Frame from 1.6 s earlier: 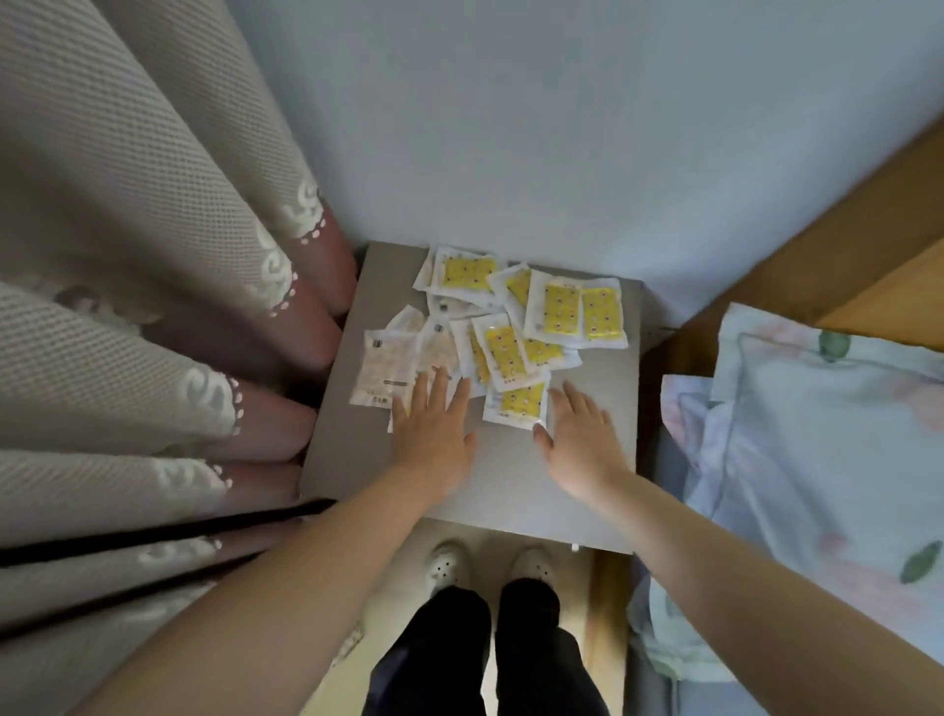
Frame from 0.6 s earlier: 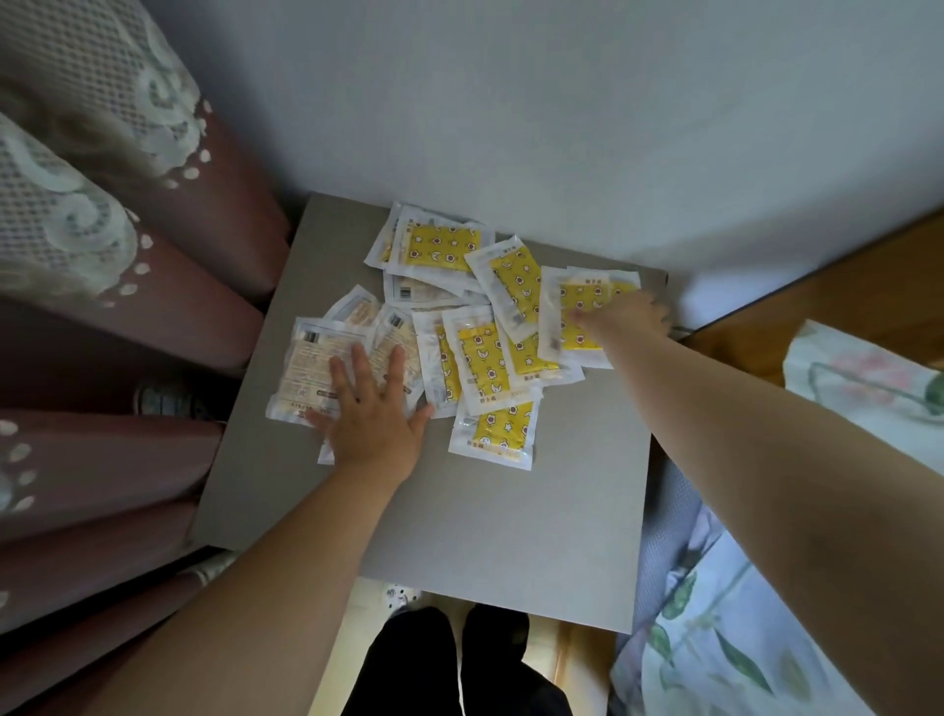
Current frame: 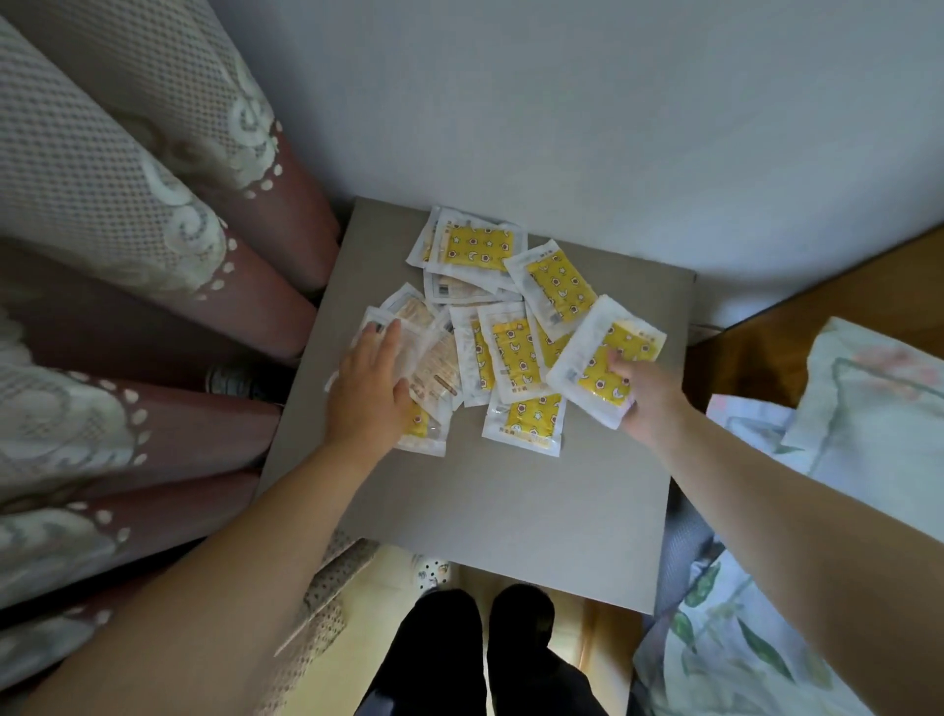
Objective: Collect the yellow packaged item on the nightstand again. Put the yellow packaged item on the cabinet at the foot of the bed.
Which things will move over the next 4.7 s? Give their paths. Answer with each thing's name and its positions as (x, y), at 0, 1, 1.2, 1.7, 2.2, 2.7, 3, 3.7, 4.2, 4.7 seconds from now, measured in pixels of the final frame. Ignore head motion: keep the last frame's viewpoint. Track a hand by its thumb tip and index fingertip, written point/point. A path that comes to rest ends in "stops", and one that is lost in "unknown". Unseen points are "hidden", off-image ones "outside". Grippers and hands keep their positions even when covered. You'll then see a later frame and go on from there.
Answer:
bunch of yellow packets: (608, 362) (602, 390) (616, 397) (601, 399) (624, 491) outside outside hidden hidden hidden
bunch of white-backed yellow packets: (378, 359) (499, 366) (523, 359) (514, 369) (505, 447) outside outside hidden hidden hidden
left hand: (403, 374)/(391, 317) (495, 368)/(490, 355) (507, 358)/(497, 344) (504, 376)/(498, 364) (494, 470)/(497, 441) outside outside unknown
right hand: (595, 356)/(598, 353) (599, 389)/(596, 381) (608, 395)/(613, 395) (595, 396)/(596, 393) (625, 494)/(610, 485) outside outside unknown

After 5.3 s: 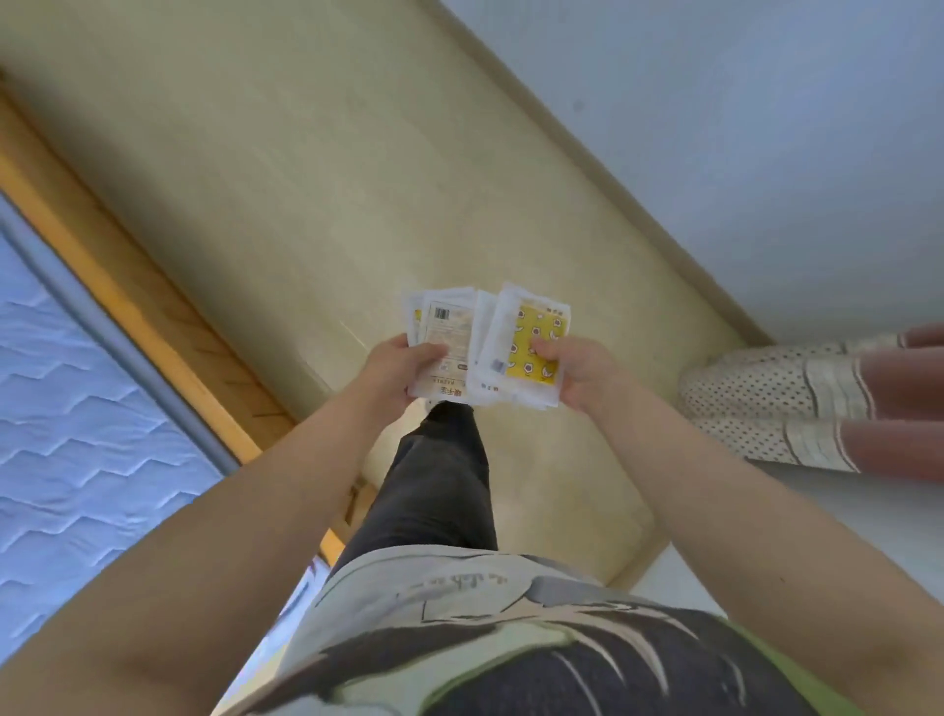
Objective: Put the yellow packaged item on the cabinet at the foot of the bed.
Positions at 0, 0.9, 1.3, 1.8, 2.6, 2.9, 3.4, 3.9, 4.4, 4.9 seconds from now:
bunch of yellow packets: (528, 345) outside outside outside outside outside outside outside outside outside
bunch of white-backed yellow packets: (445, 344) outside outside outside outside outside outside outside outside outside
left hand: (443, 351)/(446, 339) outside outside outside outside outside outside outside outside outside
right hand: (525, 353)/(521, 348) outside outside outside outside outside outside outside outside outside

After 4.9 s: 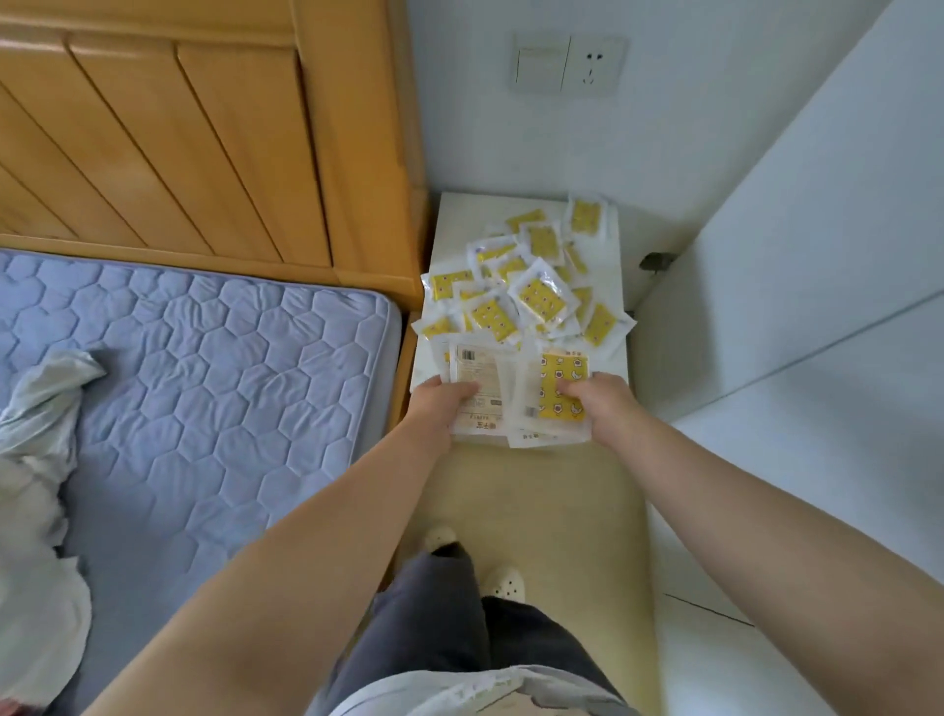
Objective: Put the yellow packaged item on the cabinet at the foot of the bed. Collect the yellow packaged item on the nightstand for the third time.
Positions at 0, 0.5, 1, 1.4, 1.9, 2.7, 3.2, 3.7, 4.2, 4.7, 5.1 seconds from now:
bunch of yellow packets: (553, 391) (557, 269) (522, 258) (522, 258) hidden hidden hidden hidden hidden hidden hidden
bunch of white-backed yellow packets: (478, 388) (498, 277) (501, 298) (501, 298) hidden hidden hidden hidden hidden hidden hidden
left hand: (478, 391)/(471, 383) (494, 274)/(478, 257) (500, 296)/(489, 258) (496, 267)/(483, 235) (372, 307)/(323, 243) unknown
right hand: (547, 384)/(557, 384) (566, 267)/(572, 267) (546, 273)/(562, 267) (537, 251)/(546, 231) (397, 262)/(382, 210) unknown

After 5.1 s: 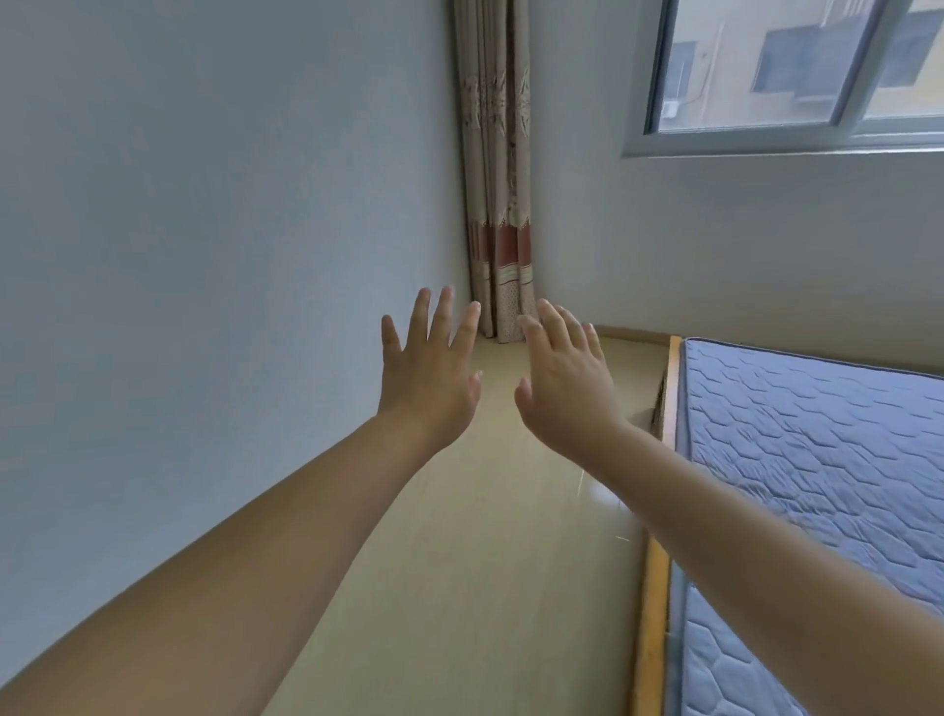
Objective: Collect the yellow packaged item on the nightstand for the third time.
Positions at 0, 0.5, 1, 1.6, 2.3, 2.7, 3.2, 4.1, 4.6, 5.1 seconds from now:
left hand: (478, 358)/(469, 291) (440, 267)/(440, 228) (534, 222)/(537, 191) (613, 184)/(615, 162) (735, 155)/(745, 136) (813, 150)/(830, 132) outside outside outside outside
right hand: (523, 374)/(525, 311) (467, 269)/(477, 235) (552, 224)/(567, 199) (619, 177)/(637, 163) (744, 149)/(764, 139) (825, 149)/(848, 142) outside outside outside outside

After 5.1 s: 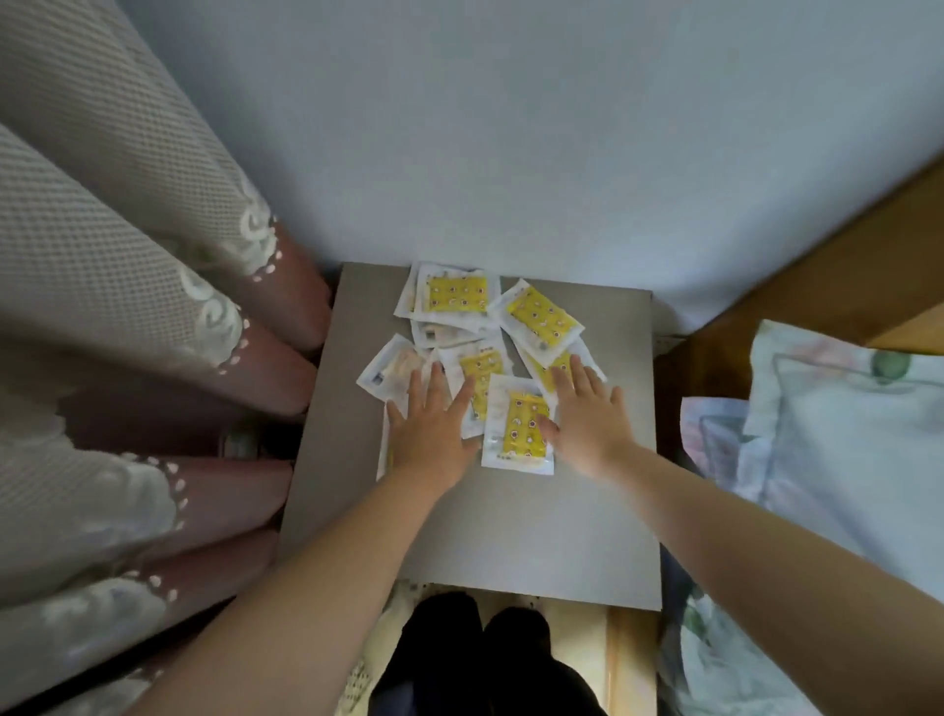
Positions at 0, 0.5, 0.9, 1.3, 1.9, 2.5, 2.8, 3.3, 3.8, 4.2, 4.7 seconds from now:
bunch of yellow packets: (537, 320) (527, 306) (576, 322) (551, 358) (600, 416) stops
bunch of yellow packets: (521, 424) (521, 424) (521, 424) (521, 424) (521, 436) (531, 437) (527, 439) (509, 401) (519, 412) (513, 409) (526, 413)
left hand: (482, 432)/(469, 370) (510, 426)/(488, 357) (510, 425)/(486, 357) (509, 426)/(487, 356) (514, 413)/(497, 373) (518, 422)/(512, 425) (511, 422)/(502, 429) (483, 397)/(474, 397) (493, 397)/(452, 367) (488, 395)/(456, 376) (496, 397)/(499, 391)
right hand: (536, 408)/(555, 362) (506, 313)/(555, 291) (567, 319)/(577, 323) (548, 362)/(581, 342) (580, 416)/(593, 415) (581, 426)/(589, 413) (591, 424)/(594, 413) (589, 423)/(595, 414) stops

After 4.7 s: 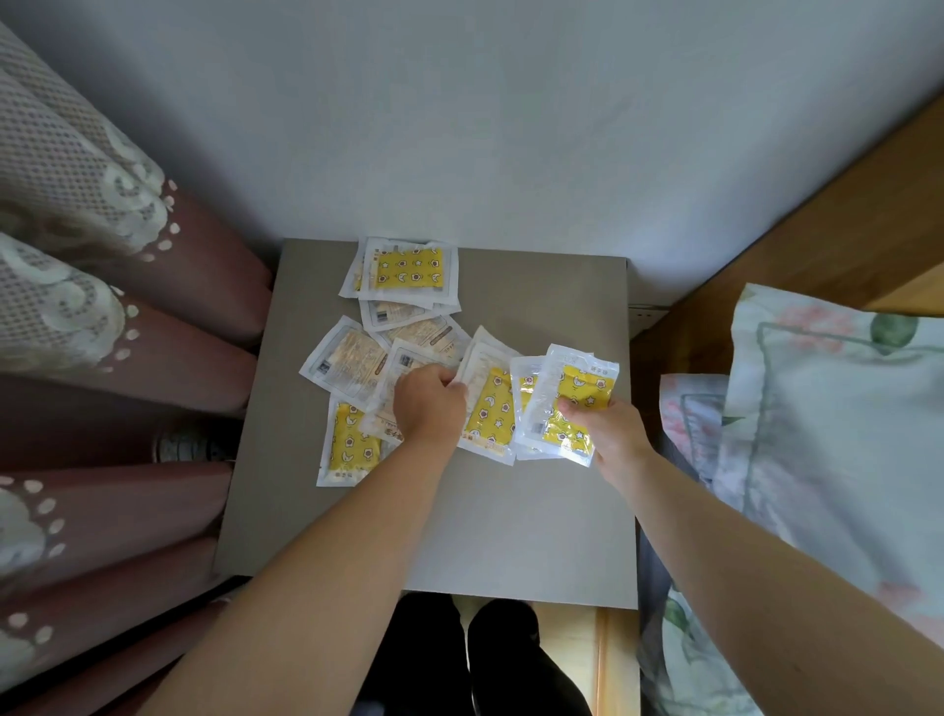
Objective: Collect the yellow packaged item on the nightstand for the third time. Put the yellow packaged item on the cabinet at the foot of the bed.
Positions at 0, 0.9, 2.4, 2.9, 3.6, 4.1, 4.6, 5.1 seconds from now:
bunch of yellow packets: (568, 404) (582, 474) hidden hidden hidden hidden hidden hidden
bunch of yellow packets: (488, 399) (489, 461) hidden hidden hidden hidden hidden hidden
left hand: (453, 382)/(458, 375) (449, 443)/(467, 438) unknown
right hand: (550, 405)/(557, 393) (568, 475)/(558, 442) unknown

